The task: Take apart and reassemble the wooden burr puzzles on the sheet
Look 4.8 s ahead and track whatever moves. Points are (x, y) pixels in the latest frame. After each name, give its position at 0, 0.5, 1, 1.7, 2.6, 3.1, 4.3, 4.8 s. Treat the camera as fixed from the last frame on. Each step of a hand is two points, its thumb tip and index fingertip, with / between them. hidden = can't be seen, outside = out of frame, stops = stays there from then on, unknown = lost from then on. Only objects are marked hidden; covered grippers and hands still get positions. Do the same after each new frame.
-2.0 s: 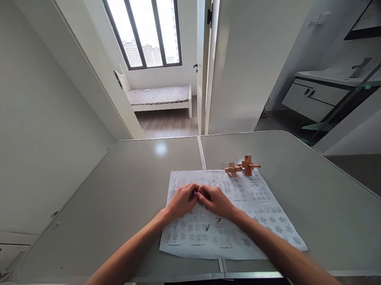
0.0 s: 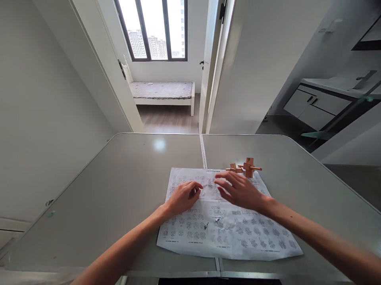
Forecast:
reddish wooden puzzle slat with closed slot: (249, 167) (249, 167) (248, 170) (251, 171) (208, 205) (207, 206) (205, 199) (205, 200)
left hand: (199, 191)/(203, 191) (198, 191)/(202, 191) (198, 191)/(202, 191) (198, 191)/(201, 191) (200, 189)/(204, 189) (200, 209)/(214, 193) (211, 219)/(210, 190) (212, 220)/(211, 193)
right hand: (221, 187)/(214, 186) (263, 167)/(244, 152) (260, 164)/(243, 164) (256, 166)/(249, 169) (213, 207)/(209, 196) (210, 210)/(210, 196) (215, 208)/(210, 190) (216, 209)/(209, 189)

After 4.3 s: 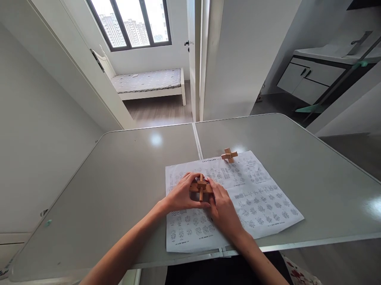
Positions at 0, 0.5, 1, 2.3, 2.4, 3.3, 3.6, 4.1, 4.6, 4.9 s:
left hand: (208, 207)/(205, 179) (209, 208)/(206, 181) (207, 207)/(205, 184) (196, 213)/(205, 176) (198, 211)/(206, 177) stops
right hand: (212, 195)/(205, 178) (213, 196)/(205, 178) (203, 198)/(200, 188) (213, 190)/(206, 198) (213, 190)/(208, 199) (209, 193)/(209, 207) stops

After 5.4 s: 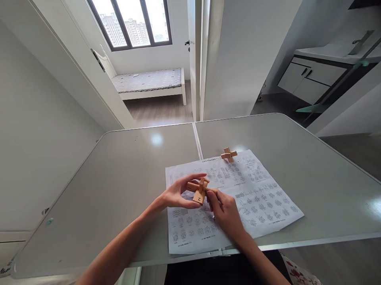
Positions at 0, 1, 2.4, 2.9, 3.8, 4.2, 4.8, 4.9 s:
reddish wooden puzzle slat with closed slot: (201, 192) (201, 192) (204, 187) (208, 181) stops
reddish notched wooden puzzle slat: hidden hidden (195, 185) (200, 177) stops
left hand: (199, 210)/(207, 175) (199, 210)/(206, 172) (207, 212)/(202, 166) (202, 195)/(208, 185) (205, 203)/(201, 185) (200, 186)/(204, 185) (201, 186)/(203, 186) (199, 184)/(200, 185)
right hand: (210, 192)/(209, 205) (209, 192)/(209, 206) (214, 186)/(215, 200) (214, 187)/(213, 200) stops

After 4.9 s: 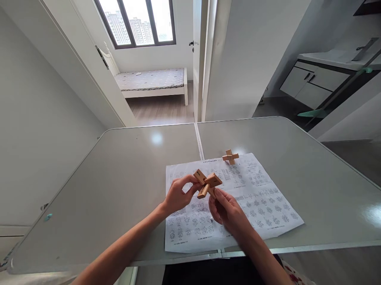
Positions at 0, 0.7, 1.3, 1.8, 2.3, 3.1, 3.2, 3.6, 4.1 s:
reddish wooden puzzle slat with closed slot: (211, 183) (213, 183) (214, 183) (214, 180) (220, 179) (213, 188) stops
reddish notched wooden puzzle slat: hidden hidden (207, 190) (205, 188) (198, 167) (182, 162) stops
reddish notched wooden puzzle slat: (201, 178) (202, 177) (209, 173) (208, 172) (216, 172) (205, 185) (204, 187) (205, 185) (207, 185)
left hand: (201, 185)/(201, 186) (202, 186)/(202, 188) (204, 190)/(205, 188) (200, 188)/(202, 187) (191, 170)/(191, 169) (175, 162)/(176, 162) (173, 162)/(175, 163) (175, 163)/(174, 165) (176, 163)/(175, 162)
right hand: (215, 190)/(214, 204) (216, 190)/(214, 204) (221, 185)/(219, 197) (222, 184)/(217, 196) (224, 183)/(219, 191) (221, 184)/(214, 194) (221, 184)/(217, 191) (219, 185)/(213, 183) (220, 184)/(212, 180)

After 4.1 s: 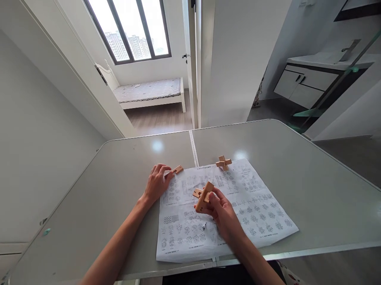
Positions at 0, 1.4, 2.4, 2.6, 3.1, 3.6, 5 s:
reddish wooden puzzle slat with closed slot: (204, 197) (179, 185) (185, 175) (183, 175) (182, 176) (179, 176) (178, 179)
reddish notched wooden puzzle slat: (199, 194) (172, 182) (170, 172) (172, 174) (170, 175) (166, 176) (166, 176)
left hand: (172, 172)/(171, 171) (169, 178)/(170, 182) (167, 167)/(166, 169) (170, 170)/(169, 170) (169, 172)/(168, 168) (161, 165)/(161, 167) (159, 163)/(158, 167)
right hand: (211, 192)/(205, 188) (179, 179)/(171, 176) (180, 178)/(187, 178) (179, 179)/(185, 174) (180, 176)/(182, 170) (178, 176)/(180, 172) (182, 173)/(179, 176)

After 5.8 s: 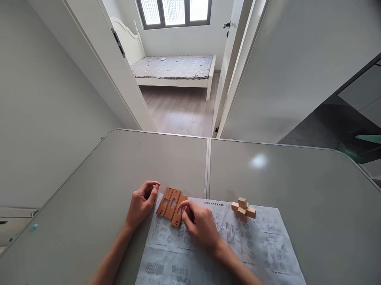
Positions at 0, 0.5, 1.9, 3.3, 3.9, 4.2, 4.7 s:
small light wooden burr puzzle: (243, 210) (243, 210) (243, 210) (240, 206) (241, 205) (230, 211) (224, 219)
left hand: (159, 187)/(159, 188) (158, 188)/(159, 190) (159, 186)/(159, 187) (161, 191)/(162, 192) (159, 192)/(161, 192) (192, 210)/(195, 209) (237, 248)/(231, 212)
right hand: (184, 210)/(180, 213) (184, 211)/(179, 214) (184, 211)/(179, 212) (234, 222)/(231, 212) (233, 219)/(232, 212) (240, 220)/(235, 224) (239, 224)/(234, 227)

